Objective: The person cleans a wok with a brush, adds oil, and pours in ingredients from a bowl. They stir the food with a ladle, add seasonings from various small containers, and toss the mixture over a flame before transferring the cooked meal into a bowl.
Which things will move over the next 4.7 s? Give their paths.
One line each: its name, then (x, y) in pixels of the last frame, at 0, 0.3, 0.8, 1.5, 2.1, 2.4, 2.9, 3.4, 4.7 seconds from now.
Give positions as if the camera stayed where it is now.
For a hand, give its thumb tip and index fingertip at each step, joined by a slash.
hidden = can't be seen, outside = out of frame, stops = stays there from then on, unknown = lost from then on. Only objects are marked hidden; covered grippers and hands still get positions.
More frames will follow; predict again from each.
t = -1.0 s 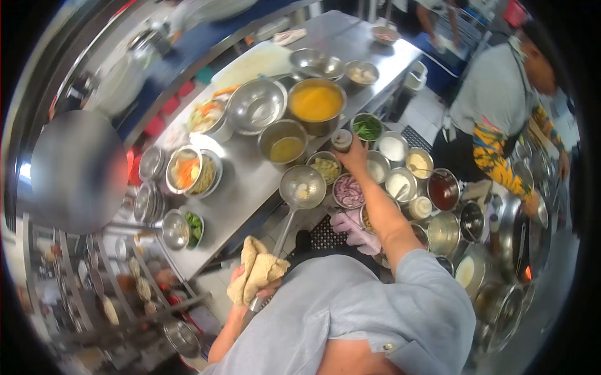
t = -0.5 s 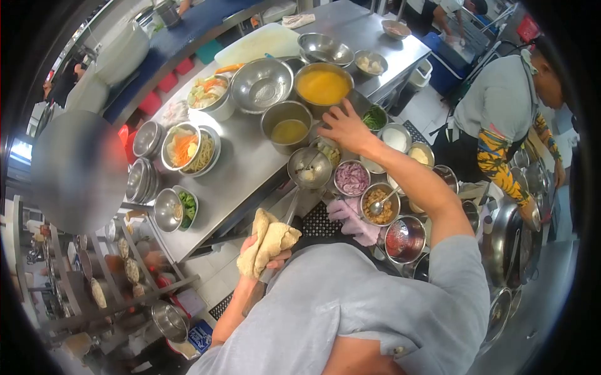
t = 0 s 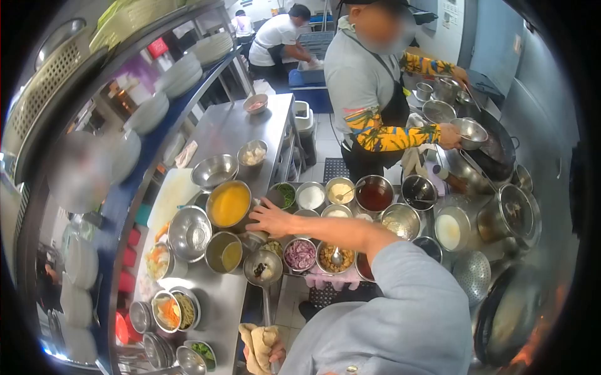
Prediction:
large steel ladle with wooden handle: (264, 277) (278, 271) (345, 227) (417, 209) (419, 203) (417, 204) (407, 253) (384, 340) (287, 301)
yellow cloth: (259, 347) (259, 345) (286, 311) (375, 244) (381, 240) (376, 243) (338, 297) (290, 349) (266, 343)
dark sauce squeeze bottle: (254, 236) (270, 222) stops
small steel sauce ladle: (422, 197) (422, 197) (424, 198) (431, 185) (423, 198) (426, 187) (421, 200) stops
pale squeeze bottle with white cap: (363, 219) (363, 219) (363, 219) (363, 219) (363, 219) (363, 219) (363, 219) hidden (325, 247)
left hand: (251, 330)/(272, 337) (243, 323)/(265, 346) (264, 303)/(292, 302) (370, 228)/(394, 232) (378, 222)/(400, 229) (371, 227)/(396, 231) (331, 280)/(359, 287) (305, 352)/(301, 355) (255, 332)/(278, 332)
right hand: (266, 235)/(248, 228) (272, 236)/(272, 216) (428, 201)/(433, 194) (446, 202)/(445, 204) (438, 218)/(437, 216) (439, 206)/(438, 208) (455, 285)/(463, 279) outside (335, 240)/(321, 237)

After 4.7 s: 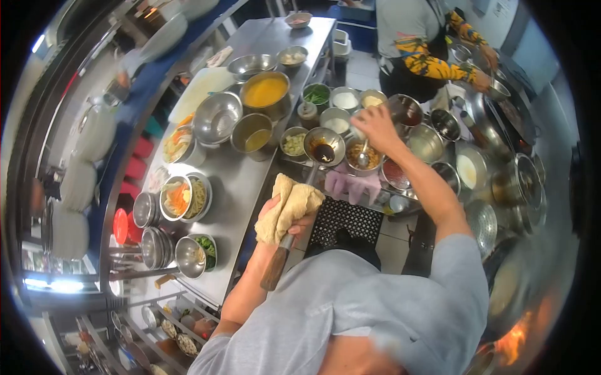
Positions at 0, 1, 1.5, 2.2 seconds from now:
large steel ladle with wooden handle: (321, 157) (327, 148) (278, 170) (272, 159)
yellow cloth: (287, 208) (287, 206) (255, 242) (249, 225)
dark sauce squeeze bottle: (308, 114) (308, 114) (308, 113) (283, 125)
pale squeeze bottle with white cap: (358, 131) (393, 124) stops
left hand: (278, 193)/(304, 194) (279, 189)/(302, 192) (240, 235)/(264, 226) (235, 217)/(258, 207)
right hand: (367, 128)/(355, 120) (384, 134)/(397, 116) (301, 126)/(314, 104) (290, 120)/(278, 122)

